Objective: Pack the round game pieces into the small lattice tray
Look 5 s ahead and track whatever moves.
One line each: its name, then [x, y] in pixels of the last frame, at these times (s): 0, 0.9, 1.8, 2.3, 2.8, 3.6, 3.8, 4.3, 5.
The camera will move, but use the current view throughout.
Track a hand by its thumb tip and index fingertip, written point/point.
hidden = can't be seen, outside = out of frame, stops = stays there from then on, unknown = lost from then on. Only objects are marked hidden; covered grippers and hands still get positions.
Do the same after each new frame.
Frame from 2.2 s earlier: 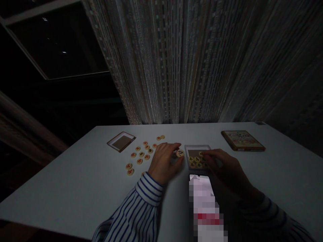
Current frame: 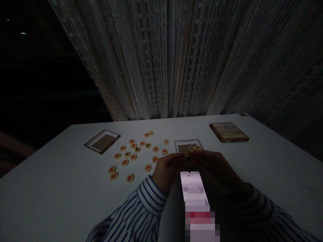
round wooden game piece with black character: [187, 155] [185, 156] [184, 156] [183, 150] [187, 142] [185, 147] stops
left hand: [184, 159]/[187, 156] [186, 157]/[186, 156] [185, 157]/[183, 155] [178, 152]/[178, 150] [176, 153]/[176, 149] stops
right hand: [192, 159]/[186, 155] [188, 161]/[182, 155] [186, 162]/[184, 157] [187, 153]/[183, 148] [190, 144]/[187, 141] [187, 148]/[185, 148] stops

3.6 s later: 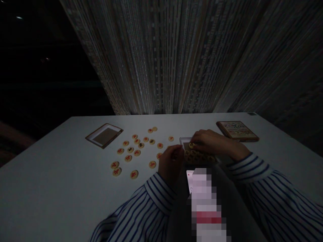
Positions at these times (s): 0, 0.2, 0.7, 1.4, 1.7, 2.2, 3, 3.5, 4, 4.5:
left hand: [184, 151]/[184, 148] [183, 151]/[183, 148] [183, 151]/[184, 148] [182, 151]/[183, 148] [182, 151]/[183, 148] [182, 152]/[183, 148] [182, 150]/[183, 148] [187, 160]/[188, 155] stops
right hand: [194, 146]/[192, 146] [194, 146]/[192, 147] [195, 146]/[192, 147] [194, 145]/[192, 147] [196, 146]/[192, 148] [196, 146]/[192, 148] [207, 139]/[200, 136] [215, 149]/[211, 145] [212, 151]/[206, 147] [214, 150]/[211, 146]

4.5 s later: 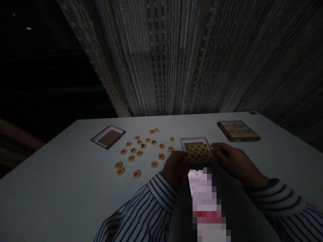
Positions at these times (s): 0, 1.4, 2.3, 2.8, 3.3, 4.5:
round wooden game piece with black character: [153, 143] [153, 143] [153, 143] [154, 142] [154, 142] [164, 127]
left hand: [186, 161]/[188, 155] [185, 160]/[189, 157] [141, 131]/[143, 128] [152, 143]/[156, 137] [151, 144]/[153, 144] [163, 131]/[165, 125]
right hand: [214, 149]/[211, 146] [216, 147]/[211, 147] [180, 125]/[176, 125] [178, 130]/[175, 129] [178, 131]/[175, 129] [191, 123]/[187, 121]

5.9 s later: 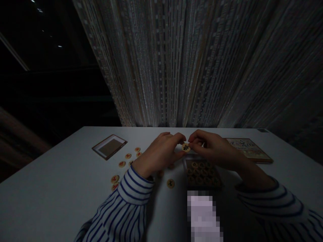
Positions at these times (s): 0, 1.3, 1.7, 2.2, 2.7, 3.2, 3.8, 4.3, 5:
round wooden game piece with black character: [186, 147] [187, 137] [185, 136] [185, 138] [186, 139] [186, 142] [188, 152] [189, 159] [187, 163]
left hand: [185, 152]/[185, 144] [185, 140]/[184, 135] [184, 138]/[187, 136] [183, 137]/[183, 134] [183, 138]/[184, 136] [182, 141]/[183, 136] [178, 141]/[179, 134] stops
right hand: [190, 145]/[189, 145] [191, 142]/[184, 135] [190, 141]/[185, 133] [189, 143]/[183, 136] [189, 145]/[183, 137] [188, 147]/[183, 138] [188, 154]/[187, 151] [190, 159]/[190, 161] [190, 161]/[192, 164]

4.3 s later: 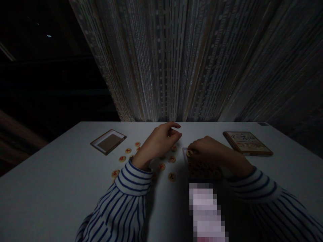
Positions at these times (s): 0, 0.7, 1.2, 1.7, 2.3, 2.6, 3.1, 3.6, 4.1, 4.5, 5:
left hand: [181, 135]/[181, 128] [180, 135]/[182, 129] [181, 135]/[182, 129] [181, 135]/[182, 130] [181, 135]/[182, 130] [181, 135]/[182, 130] [182, 135]/[182, 130] [181, 135]/[182, 130] [179, 132]/[181, 129] [179, 161]/[181, 161] [188, 182]/[192, 179]
right hand: [191, 152]/[191, 154] [192, 154]/[193, 158] [193, 155]/[193, 158] [193, 155]/[193, 158] [194, 155]/[192, 158] [195, 154]/[193, 156] [198, 155]/[195, 157] [198, 155]/[195, 157] [203, 147]/[199, 145] [220, 156]/[215, 153] [220, 164]/[216, 160]

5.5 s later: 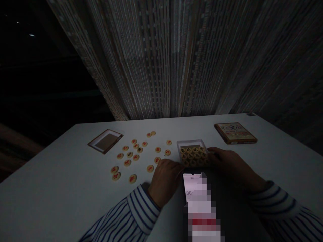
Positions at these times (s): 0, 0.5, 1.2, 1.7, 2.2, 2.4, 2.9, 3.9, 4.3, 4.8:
left hand: [183, 172]/[186, 169] [181, 172]/[185, 171] [180, 171]/[183, 171] [179, 171]/[182, 171] [172, 166]/[176, 168] [168, 156]/[170, 155] [138, 146]/[141, 146] [139, 151]/[136, 149] [139, 151]/[137, 149] [140, 146]/[138, 140]
right hand: [210, 154]/[206, 151] [209, 154]/[205, 151] [210, 153]/[207, 151] [210, 152]/[207, 152] [210, 151]/[207, 149] [210, 150]/[207, 149] [198, 147]/[197, 148] [159, 138]/[159, 140] stops

